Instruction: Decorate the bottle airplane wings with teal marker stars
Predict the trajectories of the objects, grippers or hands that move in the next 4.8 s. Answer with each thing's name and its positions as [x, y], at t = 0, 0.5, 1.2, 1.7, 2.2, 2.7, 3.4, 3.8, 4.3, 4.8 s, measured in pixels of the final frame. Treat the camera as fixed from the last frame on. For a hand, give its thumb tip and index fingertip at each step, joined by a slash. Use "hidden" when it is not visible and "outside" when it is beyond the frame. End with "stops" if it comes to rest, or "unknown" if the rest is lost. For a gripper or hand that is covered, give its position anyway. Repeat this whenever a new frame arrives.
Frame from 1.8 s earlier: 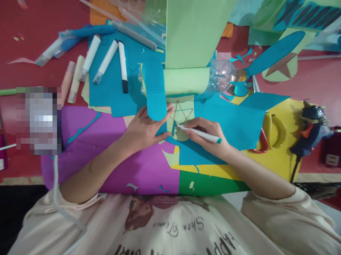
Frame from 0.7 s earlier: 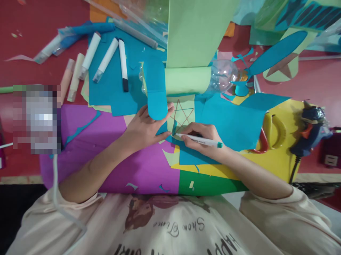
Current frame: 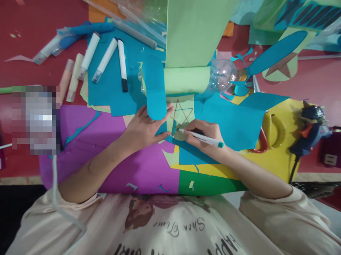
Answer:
white marker with teal end: [201, 137] [203, 138] [204, 136] [205, 135] [204, 134] [202, 137] [202, 134] [199, 138] [200, 137] [213, 124]
right hand: [181, 133]/[186, 138] [181, 132]/[187, 137] [182, 130]/[189, 135] [184, 128]/[190, 134] [183, 129]/[189, 134] [181, 131]/[187, 135] [182, 129]/[187, 135] [180, 135]/[183, 139] [180, 133]/[183, 136] [188, 119]/[188, 122]

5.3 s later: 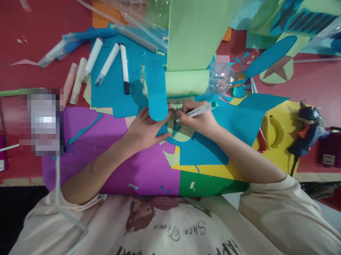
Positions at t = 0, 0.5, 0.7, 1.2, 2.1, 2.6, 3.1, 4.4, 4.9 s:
white marker with teal end: [199, 111] [197, 109] [196, 109] [197, 110] [206, 107] [209, 117] [202, 119] [203, 119] [201, 122]
left hand: [167, 132]/[172, 114] [168, 133]/[172, 113] [168, 132]/[173, 113] [169, 132]/[172, 114] [169, 132]/[173, 113] [169, 132]/[174, 109] [169, 132]/[175, 120] [169, 134]/[172, 118] [169, 134]/[172, 118]
right hand: [173, 113]/[187, 119] [177, 118]/[189, 119] [178, 121]/[190, 120] [178, 119]/[190, 120] [178, 109]/[190, 119] [187, 114]/[188, 113] [184, 117]/[185, 117] [184, 117]/[185, 118] [183, 122]/[185, 126]

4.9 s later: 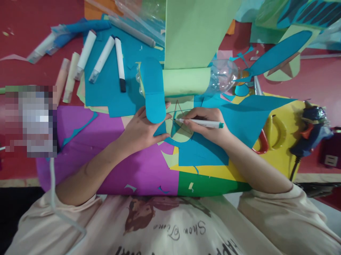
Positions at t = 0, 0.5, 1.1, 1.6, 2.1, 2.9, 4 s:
white marker with teal end: [200, 123] [204, 119] [201, 123] [205, 118] [202, 122] [204, 119] [204, 120]
right hand: [181, 123]/[184, 126] [184, 117]/[185, 117] [183, 122]/[184, 123] [185, 114]/[186, 116] [184, 121]/[184, 123] [186, 116]/[186, 117] [186, 117]/[185, 118]

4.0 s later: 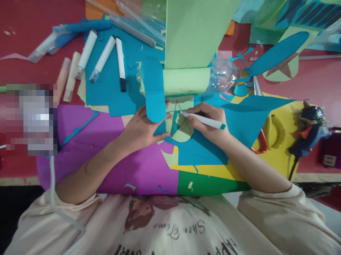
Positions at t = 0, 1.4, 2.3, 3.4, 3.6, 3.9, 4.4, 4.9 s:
right hand: [186, 116]/[185, 118] [187, 115]/[187, 118] [191, 113]/[189, 116] [188, 116]/[188, 122] [192, 112]/[191, 117] [189, 113]/[190, 119] [183, 123]/[186, 129] [184, 124]/[185, 128]

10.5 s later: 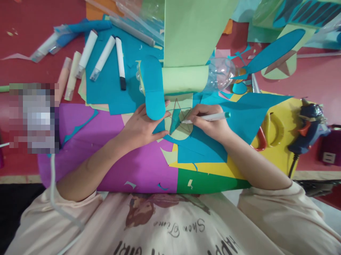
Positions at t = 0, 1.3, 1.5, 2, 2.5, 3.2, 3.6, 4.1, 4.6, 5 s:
right hand: [188, 118]/[190, 124] [188, 117]/[190, 123] [190, 117]/[191, 123] [188, 112]/[190, 118] [192, 116]/[192, 122] [186, 111]/[189, 113] [187, 113]/[189, 117] [189, 113]/[191, 119] [184, 117]/[186, 121] [187, 112]/[189, 116]

